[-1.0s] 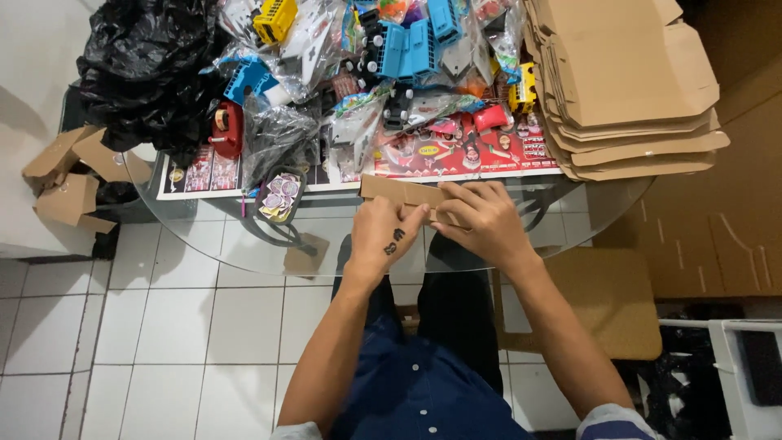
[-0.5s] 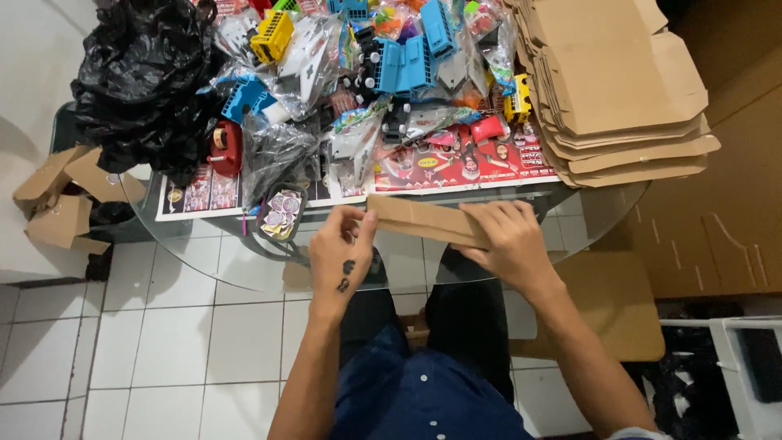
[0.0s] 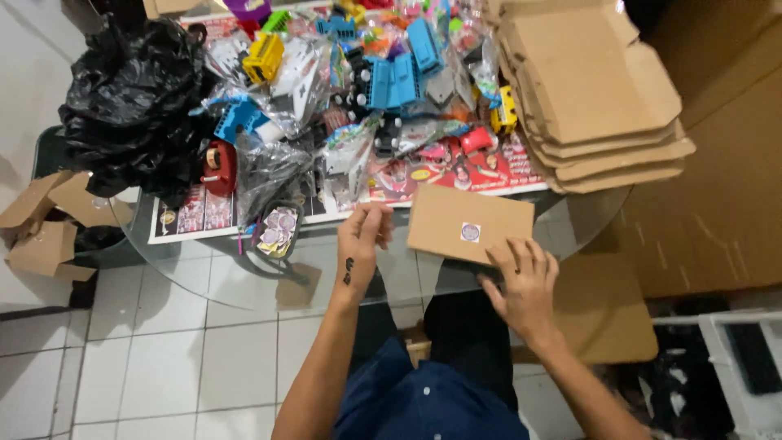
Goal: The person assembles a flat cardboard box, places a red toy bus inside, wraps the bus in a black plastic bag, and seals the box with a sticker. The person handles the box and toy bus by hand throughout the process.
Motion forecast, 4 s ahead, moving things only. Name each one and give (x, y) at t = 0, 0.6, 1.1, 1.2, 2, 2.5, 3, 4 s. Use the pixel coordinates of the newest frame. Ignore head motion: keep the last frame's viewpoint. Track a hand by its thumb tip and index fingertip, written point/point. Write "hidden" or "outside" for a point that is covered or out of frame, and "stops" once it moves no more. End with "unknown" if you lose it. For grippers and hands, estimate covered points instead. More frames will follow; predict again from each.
closed brown cardboard box with sticker: (470, 225) (467, 223) (467, 223) (467, 223) (467, 223) (467, 223) (479, 221) (645, 239)
left hand: (376, 208)/(393, 212) (343, 202)/(374, 223) (362, 205)/(376, 231) (363, 203)/(376, 231) (374, 214)/(382, 234) (381, 202)/(394, 224) (456, 229)/(421, 216) (585, 208)/(561, 166)
right hand: (482, 277)/(494, 251) (480, 183)/(459, 205) (474, 173)/(429, 207) (479, 170)/(423, 203) (466, 176)/(429, 205) (466, 190)/(450, 212) (494, 238)/(537, 214) (695, 283)/(716, 271)

